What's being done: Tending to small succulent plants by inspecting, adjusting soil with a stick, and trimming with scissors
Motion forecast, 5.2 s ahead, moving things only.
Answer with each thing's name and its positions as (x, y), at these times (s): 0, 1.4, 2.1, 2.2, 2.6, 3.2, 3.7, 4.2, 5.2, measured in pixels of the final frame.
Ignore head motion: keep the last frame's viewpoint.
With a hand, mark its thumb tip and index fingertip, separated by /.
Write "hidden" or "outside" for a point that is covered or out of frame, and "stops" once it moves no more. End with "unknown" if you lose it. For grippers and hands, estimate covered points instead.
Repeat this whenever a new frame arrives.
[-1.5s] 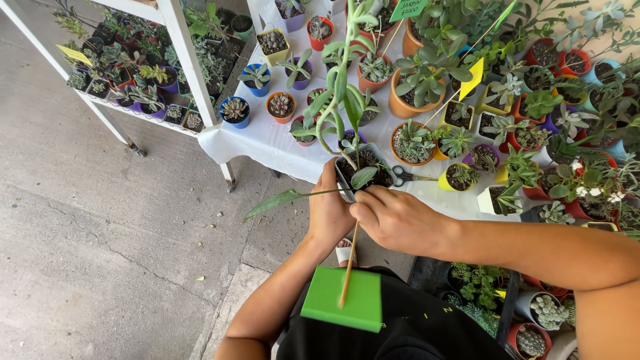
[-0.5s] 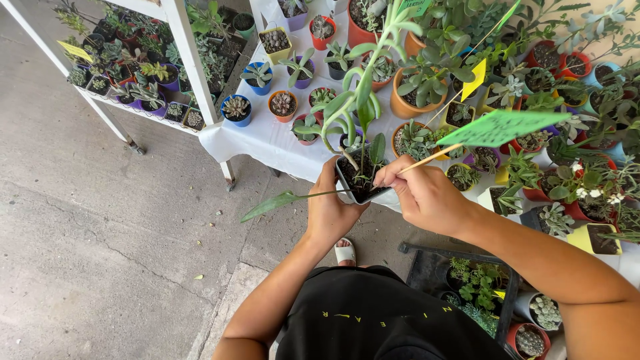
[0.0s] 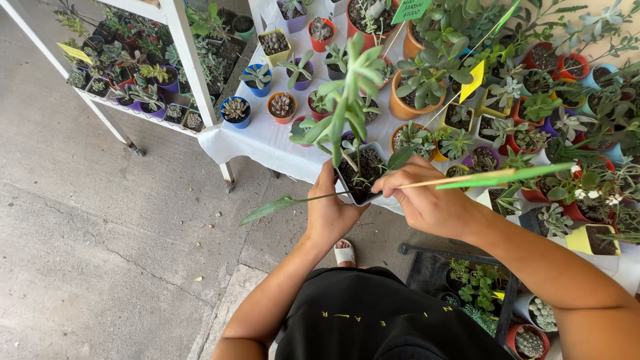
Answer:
square gray pot with tall succulent: (361, 172) (368, 193) (368, 189) (368, 188) (365, 175) (328, 166) (326, 163) (332, 158) (334, 162)
green price sign on wooden stick: (495, 177) (493, 339) (573, 180) (555, 160) (562, 137) (388, 148) (381, 130) stops
left hand: (370, 194)/(345, 158) (372, 205)/(346, 180) (373, 208)/(349, 170) (372, 206)/(350, 167) (374, 201)/(348, 162) (340, 185)/(315, 149) (336, 182)/(311, 150) (343, 175)/(317, 141) (337, 179)/(314, 147)
right hand: (389, 185)/(390, 196) (390, 223)/(393, 230) (402, 198)/(407, 205) (401, 198)/(402, 199) (468, 145)/(453, 137) (379, 193)/(380, 198) (373, 158)/(372, 156) (342, 166)/(345, 163) (315, 176)/(328, 151)

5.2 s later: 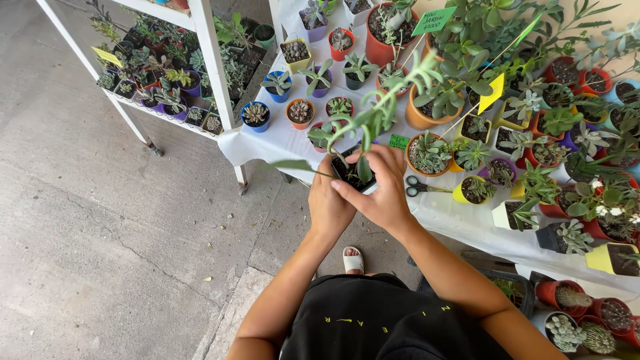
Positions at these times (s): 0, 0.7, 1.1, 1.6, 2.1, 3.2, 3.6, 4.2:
left hand: (354, 187)/(333, 155) (355, 186)/(334, 154) (358, 186)/(332, 148) (362, 184)/(337, 145) (363, 186)/(339, 146) (370, 184)/(347, 144) (371, 186)/(347, 147) (375, 193)/(351, 151)
right hand: (334, 183)/(348, 159) (342, 192)/(342, 174) (364, 176)/(365, 172) (365, 186)/(365, 180) (365, 173)/(368, 172) (376, 177)/(379, 169) (374, 184)/(382, 173) (388, 152)/(398, 148)

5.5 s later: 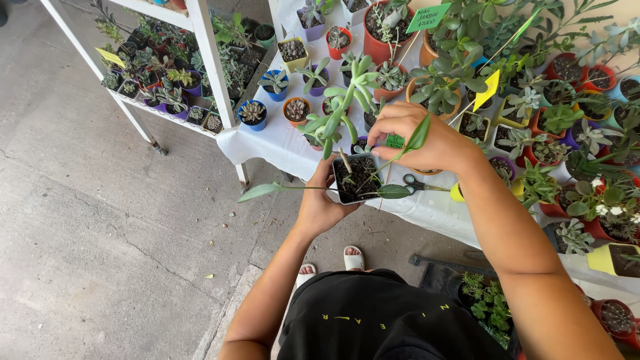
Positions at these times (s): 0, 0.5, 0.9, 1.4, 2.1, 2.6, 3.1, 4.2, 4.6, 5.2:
right hand: (374, 150)/(375, 146) (352, 181)/(345, 178) (349, 173)/(345, 173) (347, 175)/(359, 164) (372, 161)/(368, 157) (375, 190)/(378, 169) (376, 168)/(393, 166) (384, 164)/(394, 161) (380, 160)/(387, 161) (376, 167)/(383, 162)

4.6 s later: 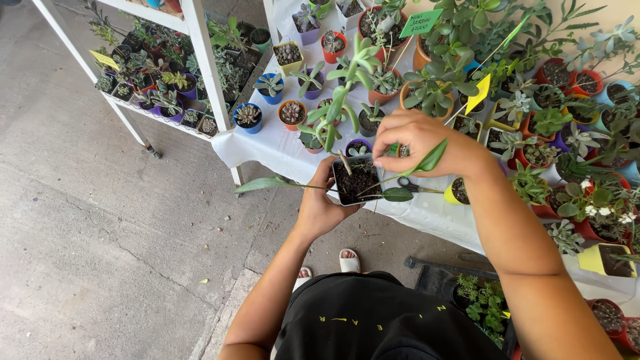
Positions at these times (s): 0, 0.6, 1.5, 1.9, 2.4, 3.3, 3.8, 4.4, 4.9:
square gray pot with tall succulent: (356, 180) (358, 181) (412, 185) (466, 195) (544, 198) (548, 184) (542, 159) (437, 128) (335, 182)
left hand: (365, 201)/(347, 156) (367, 200)/(350, 156) (408, 212)/(413, 159) (452, 223)/(467, 170) (528, 222)/(550, 176) (543, 209)/(568, 170) (533, 184)/(542, 140) (440, 158)/(425, 107) (342, 199)/(318, 160)
right hand: (375, 162)/(382, 162) (371, 168)/(378, 164) (452, 182)/(457, 179) (521, 194)/(531, 195) (614, 195)/(626, 192) outside outside (479, 171)/(488, 156) (366, 189)/(374, 186)

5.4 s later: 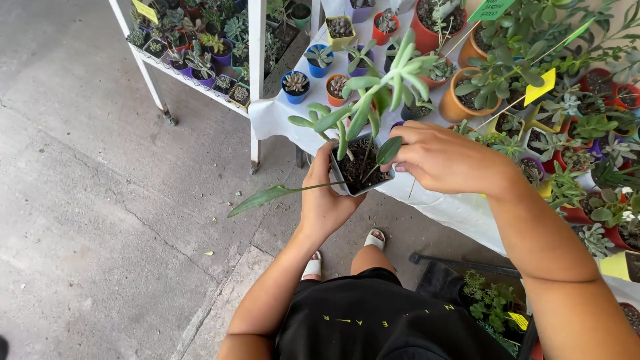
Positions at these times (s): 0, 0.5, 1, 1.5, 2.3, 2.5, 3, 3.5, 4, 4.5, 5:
square gray pot with tall succulent: (361, 165) (355, 168) (413, 161) (489, 135) (578, 141) (580, 149) (576, 157) (575, 155) (558, 133) (439, 134) (379, 165)
left hand: (366, 183)/(342, 140) (362, 187)/(339, 141) (414, 181)/(398, 134) (490, 158)/(480, 106) (568, 170)/(580, 117) (566, 173)/(582, 127) (573, 181)/(575, 136) (574, 180)/(574, 135) (556, 158)/(556, 115) (442, 158)/(429, 111) (379, 181)/(371, 138)
right hand: (395, 172)/(400, 169) (390, 188)/(401, 178) (448, 166)/(459, 163) (522, 149)/(525, 152) (633, 150)/(634, 148) outside outside outside outside (462, 141)/(461, 128) (371, 153)/(378, 148)

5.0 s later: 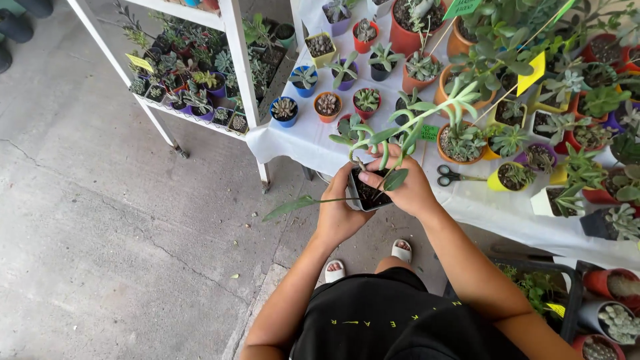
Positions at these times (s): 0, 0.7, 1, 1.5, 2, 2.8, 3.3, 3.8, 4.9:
square gray pot with tall succulent: (371, 187) (353, 208) (352, 214) (354, 218) (354, 220) (351, 223) (354, 233) (351, 228) (418, 205)
left hand: (375, 202)/(359, 161) (365, 228)/(341, 186) (364, 233)/(338, 193) (364, 238)/(337, 197) (367, 237)/(340, 197) (361, 244)/(332, 194) (364, 261)/(337, 195) (361, 260)/(334, 192) (415, 238)/(406, 170)
right hand: (362, 176)/(369, 169) (349, 193)/(353, 194) (347, 198)/(351, 200) (350, 194)/(352, 201) (355, 200)/(352, 205) (352, 221)/(334, 204) (352, 221)/(329, 198) (351, 215)/(345, 206) (444, 189)/(442, 178)

